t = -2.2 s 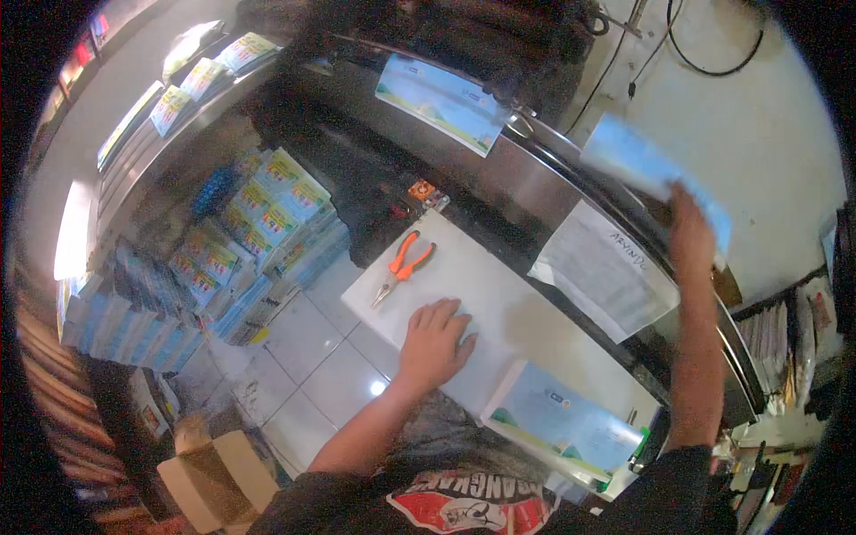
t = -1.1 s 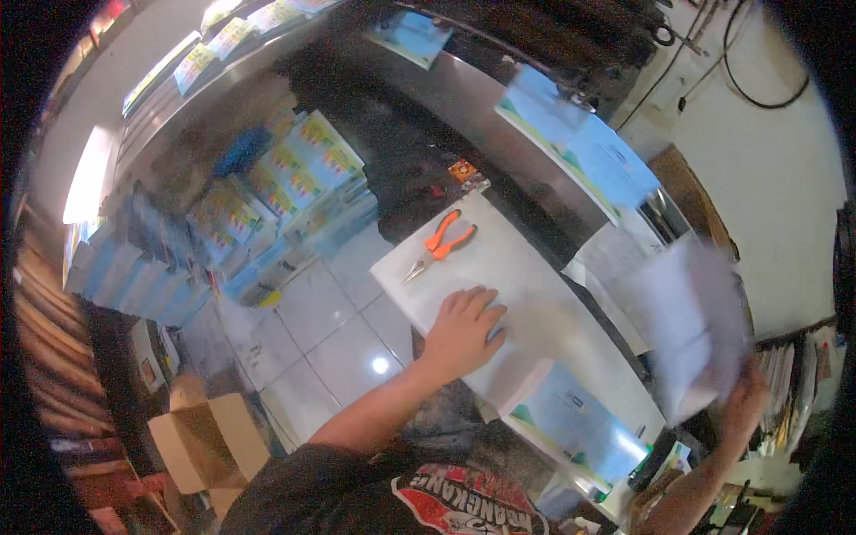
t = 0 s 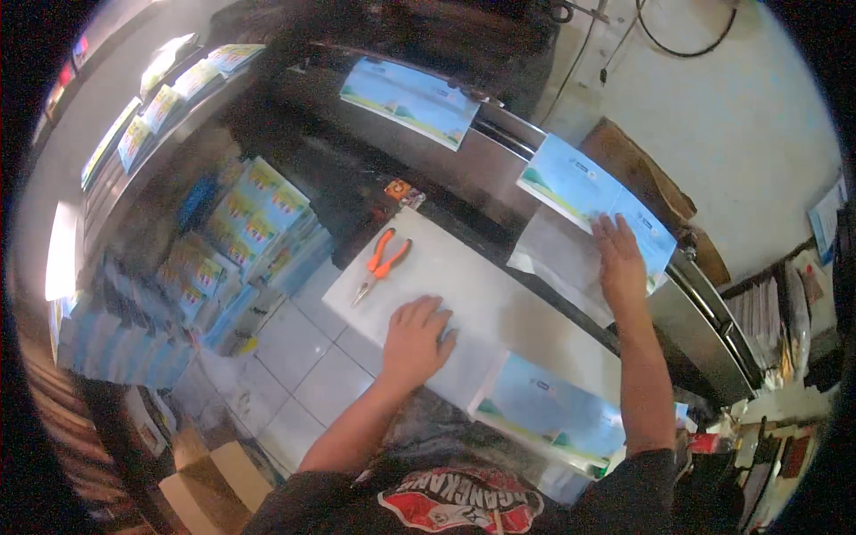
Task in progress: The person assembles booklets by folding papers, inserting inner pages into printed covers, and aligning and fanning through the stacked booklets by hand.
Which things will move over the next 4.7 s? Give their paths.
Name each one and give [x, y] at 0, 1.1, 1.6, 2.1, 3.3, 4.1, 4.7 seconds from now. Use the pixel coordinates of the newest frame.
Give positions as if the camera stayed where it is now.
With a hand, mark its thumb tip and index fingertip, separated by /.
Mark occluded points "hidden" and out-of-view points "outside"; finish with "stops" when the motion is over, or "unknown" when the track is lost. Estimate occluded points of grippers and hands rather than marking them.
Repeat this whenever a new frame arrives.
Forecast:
blue printed booklet: [595, 207] [417, 102] [417, 102] [417, 102] hidden hidden hidden
blue printed booklet: [551, 412] [576, 369] [588, 195] [589, 196] [589, 196] [589, 196] hidden
blue printed booklet: hidden hidden [557, 400] [557, 399] [578, 193] stops
blue printed booklet: hidden hidden hidden hidden [541, 387] [679, 166] [581, 191]
left hand: [452, 334]/[448, 313] [454, 330]/[448, 309] [463, 326]/[456, 306] [458, 323]/[452, 302] [448, 316]/[441, 296] stops
right hand: [610, 249]/[599, 221] [655, 384]/[653, 373] [594, 245]/[588, 226] [565, 458]/[581, 417] [570, 324]/[572, 303] [726, 227]/[729, 195] [560, 361]/[567, 340]

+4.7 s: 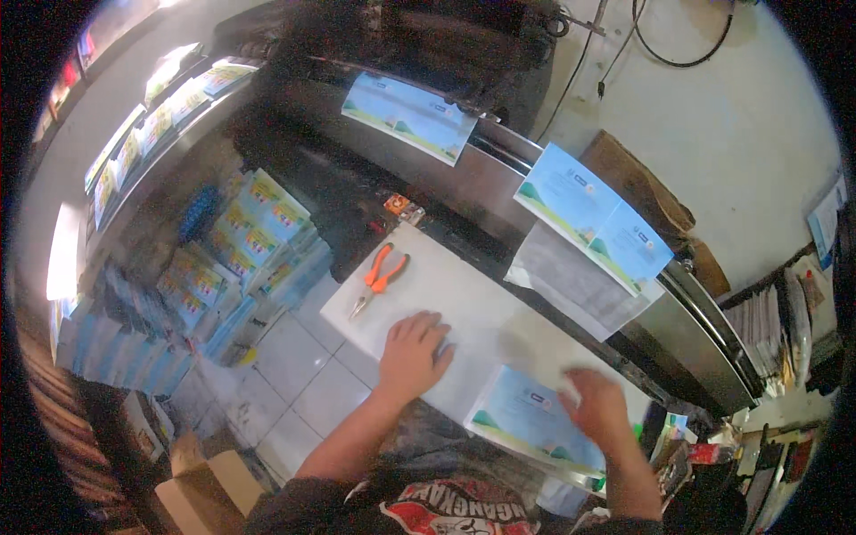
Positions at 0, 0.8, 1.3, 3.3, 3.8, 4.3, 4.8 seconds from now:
blue printed booklet: [535, 420] [560, 422] [705, 120] [414, 105] [414, 105] hidden hidden
blue printed booklet: hidden hidden hidden [542, 410] [605, 308] [586, 208] [407, 99]
right hand: [558, 398]/[568, 375] [574, 480]/[589, 441] [744, 227]/[745, 193] [554, 451]/[569, 418] [691, 345]/[691, 328] [617, 261]/[608, 239] [548, 457]/[569, 420]

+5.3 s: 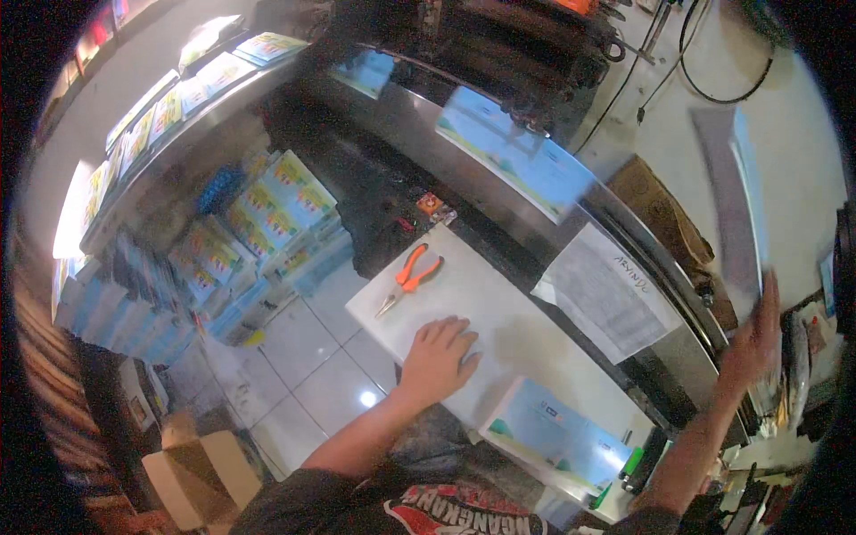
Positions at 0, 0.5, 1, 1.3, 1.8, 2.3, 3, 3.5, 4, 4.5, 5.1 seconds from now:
blue printed booklet: [733, 207] [629, 243] [629, 243] [629, 243] [629, 243] [629, 243] [629, 243] hidden hidden hidden hidden
blue printed booklet: [559, 435] [559, 435] [564, 435] [740, 218] [434, 94] [434, 94] [434, 94] [434, 94] [434, 94] hidden hidden
blue printed booklet: hidden hidden hidden [557, 432] [557, 432] [559, 427] [629, 182] [622, 234] stops
blue printed booklet: hidden hidden hidden hidden hidden hidden [545, 423] [545, 423] [577, 411] [618, 213] [624, 233]
right hand: [756, 308]/[762, 276] [619, 344]/[617, 325] [587, 470]/[592, 455] [747, 320]/[753, 288] [602, 355]/[602, 337] [571, 481]/[580, 450] [673, 244]/[666, 216] [569, 431]/[586, 393] [658, 409]/[656, 400] [633, 264]/[625, 238] [546, 475]/[565, 437]

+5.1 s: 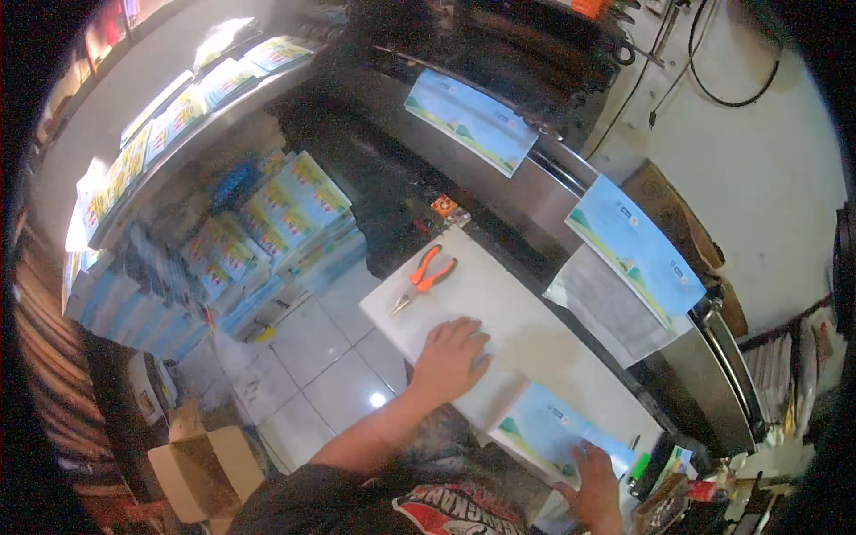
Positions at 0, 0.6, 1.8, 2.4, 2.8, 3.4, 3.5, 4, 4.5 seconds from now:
blue printed booklet: [562, 436] [726, 165] [471, 121] [471, 121] [471, 121] [471, 121] [471, 121] hidden hidden
blue printed booklet: hidden [558, 434] [568, 431] [632, 231] [462, 119] stops
blue printed booklet: hidden hidden hidden [558, 427] [558, 427] [693, 269] [723, 167] [623, 242] [623, 242]
left hand: [486, 359]/[485, 338] [492, 366]/[492, 332] [496, 346]/[489, 320] [499, 348]/[496, 325] stops
right hand: [556, 488]/[576, 451] [749, 265]/[749, 233] [573, 475]/[580, 444] [661, 275]/[654, 246] [582, 433]/[596, 400] [748, 329]/[754, 309] [750, 267]/[750, 236] [615, 342]/[620, 322] [581, 473]/[586, 448]

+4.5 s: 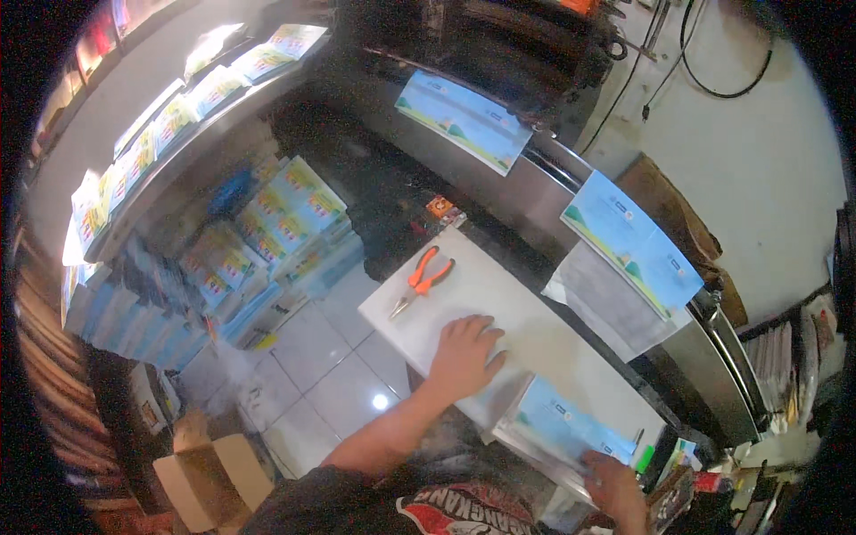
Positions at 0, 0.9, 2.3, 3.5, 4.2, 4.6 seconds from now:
blue printed booklet: [567, 431] [634, 244] [634, 244] hidden hidden hidden
blue printed booklet: hidden hidden [560, 431] [617, 216] [458, 115] [458, 115]
blue printed booklet: hidden hidden hidden [562, 424] [558, 426] [700, 291]
right hand: [589, 477]/[594, 453] [615, 381]/[620, 360] [638, 333]/[639, 314] [651, 266]/[645, 242] [569, 472]/[579, 444] [748, 358]/[754, 336]

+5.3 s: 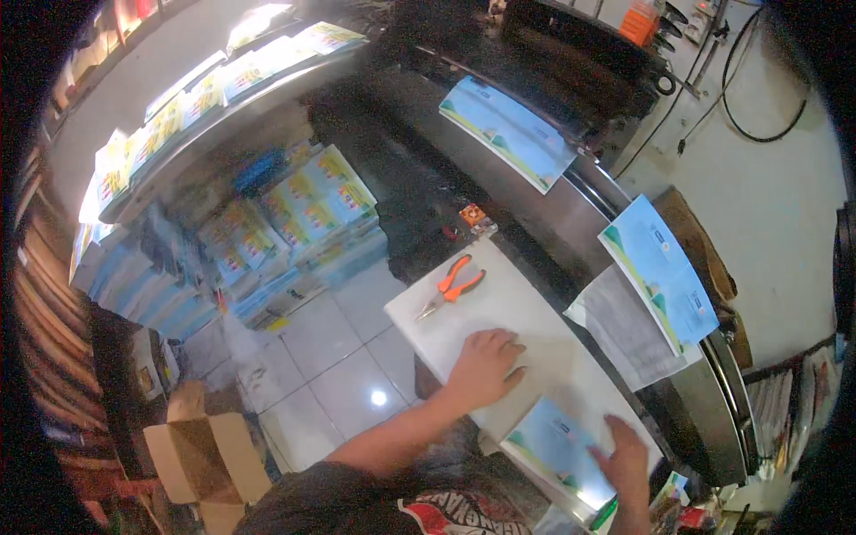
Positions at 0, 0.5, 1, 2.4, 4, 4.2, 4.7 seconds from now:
blue printed booklet: [559, 455] [568, 458] [680, 207] [529, 146] stops
blue printed booklet: hidden hidden [567, 450] [626, 413] [678, 277] [665, 277] [665, 277]
left hand: [521, 371]/[520, 349] [520, 372]/[521, 348] [522, 370]/[521, 346] [521, 369]/[519, 346] [532, 399]/[534, 378] [532, 397]/[534, 378] [540, 399]/[541, 379]
right hand: [594, 444]/[612, 416] [609, 487]/[618, 472] [709, 294]/[708, 267] [673, 435]/[676, 425] [709, 324]/[710, 295] [630, 380]/[632, 364] [628, 378]/[632, 380]

